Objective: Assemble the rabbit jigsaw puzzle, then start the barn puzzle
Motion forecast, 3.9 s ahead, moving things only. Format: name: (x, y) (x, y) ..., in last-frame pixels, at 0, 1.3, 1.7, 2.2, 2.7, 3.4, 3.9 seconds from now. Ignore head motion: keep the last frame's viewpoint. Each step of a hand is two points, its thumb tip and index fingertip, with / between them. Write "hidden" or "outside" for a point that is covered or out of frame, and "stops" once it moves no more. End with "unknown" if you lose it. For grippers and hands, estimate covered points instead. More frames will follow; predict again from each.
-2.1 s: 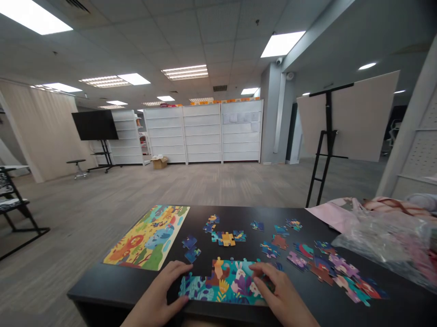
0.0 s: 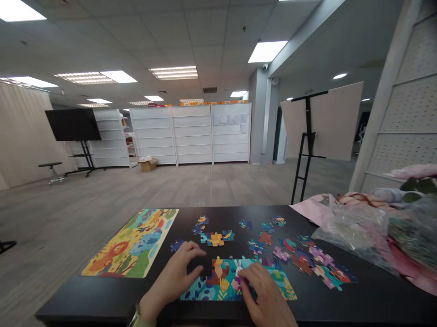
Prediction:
yellow-orange and blue puzzle piece: (217, 239) (206, 229) (205, 231) (214, 245) (214, 245) (215, 256) (216, 258)
left hand: (199, 266)/(207, 256) (210, 228)/(211, 227) (211, 231)/(212, 227) (215, 240)/(215, 239) (213, 248)/(216, 237) (212, 259)/(221, 255) (212, 259)/(222, 257)

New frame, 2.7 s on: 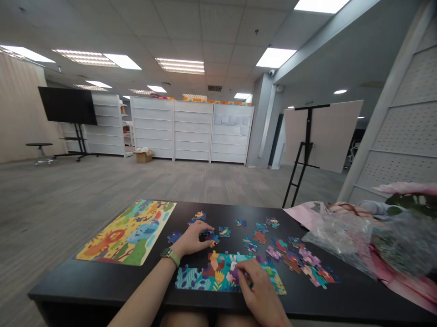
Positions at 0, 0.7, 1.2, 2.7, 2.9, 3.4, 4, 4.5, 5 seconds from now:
yellow-orange and blue puzzle piece: (212, 240) (212, 250) (213, 252) (216, 263) (216, 261) (213, 244) (209, 246) hidden hidden
left hand: (210, 242)/(214, 232) (208, 253)/(217, 250) (209, 253)/(218, 252) (212, 279)/(217, 260) (209, 266)/(217, 257) (211, 248)/(212, 245) (207, 235)/(208, 236) (209, 240)/(212, 236) (205, 229)/(207, 233)
right hand: (240, 270)/(235, 273) (240, 271)/(235, 273) (240, 270)/(234, 272) (236, 279)/(231, 278) (237, 280)/(233, 280) (237, 282)/(233, 280) (229, 282)/(229, 278) (234, 281)/(230, 278) (280, 257)/(272, 252)

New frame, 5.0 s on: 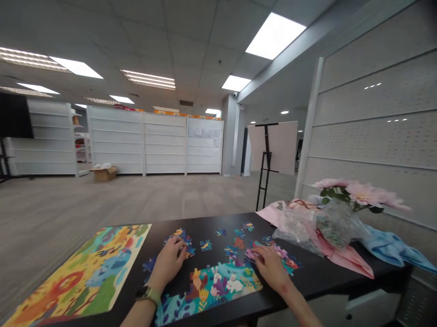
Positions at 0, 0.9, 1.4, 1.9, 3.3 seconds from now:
reddish-brown puzzle piece: (269, 262) (269, 262) (269, 262) (269, 262) (238, 274)
left hand: (186, 246)/(188, 250) (186, 248)/(187, 250) (186, 249)/(186, 250) (189, 250)/(188, 250) (205, 261)/(208, 258)
right hand: (256, 257)/(249, 254) (262, 266)/(260, 258) (303, 270)/(296, 252) (298, 268)/(293, 267) (239, 282)/(239, 262)

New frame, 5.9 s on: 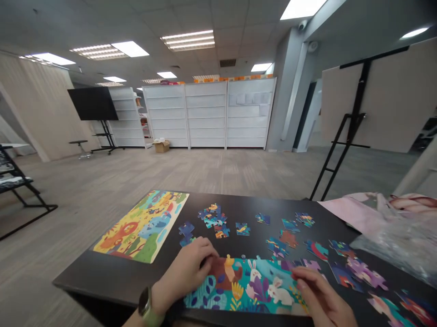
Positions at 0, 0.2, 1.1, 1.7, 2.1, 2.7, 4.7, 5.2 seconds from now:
yellow-orange and blue puzzle piece: (222, 232) (222, 232) (222, 232) (222, 232) (222, 232) (222, 232) (230, 235) (230, 237)
dark blue puzzle piece with green detail: (187, 241) (187, 241) (187, 241) (194, 252) (183, 245) stops
dark blue puzzle piece: (186, 229) (186, 229) (186, 229) (186, 229) (188, 229) (203, 257) (189, 230) (189, 230)
left hand: (210, 261)/(219, 265) (210, 311)/(217, 287) outside/(228, 290) (189, 260)/(193, 253) (184, 235)/(196, 223) (203, 245)/(200, 247) (228, 242)/(233, 242) (227, 238)/(232, 240)
right hand: (297, 282)/(293, 277) (297, 280)/(292, 276) (269, 297)/(261, 281) unknown

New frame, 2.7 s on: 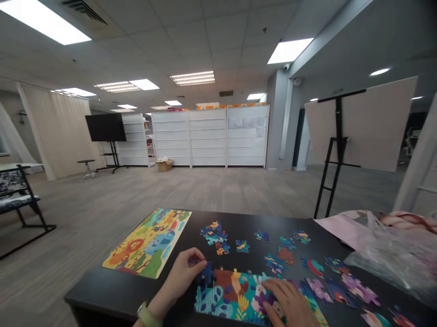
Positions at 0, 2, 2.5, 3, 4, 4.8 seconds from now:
yellow-orange and blue puzzle piece: (223, 248) (230, 251) (230, 253) (231, 252) stops
dark blue puzzle piece: (205, 272) (193, 247) stops
left hand: (206, 259)/(202, 262) (228, 258)/(234, 259) (228, 255)/(232, 256) (231, 254)/(232, 258) (205, 242)/(207, 248) (221, 326)/(229, 293)
right hand: (266, 301)/(261, 286) (259, 310)/(261, 292) unknown

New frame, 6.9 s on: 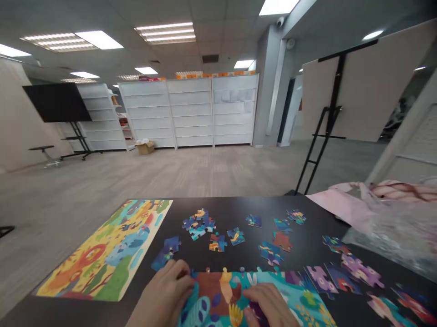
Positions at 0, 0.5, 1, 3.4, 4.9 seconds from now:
yellow-orange and blue puzzle piece: (217, 243) (217, 243) (217, 243) (217, 243) (228, 267)
purple puzzle piece with orange detail: (342, 279) (342, 279) (338, 275) (200, 253) hidden

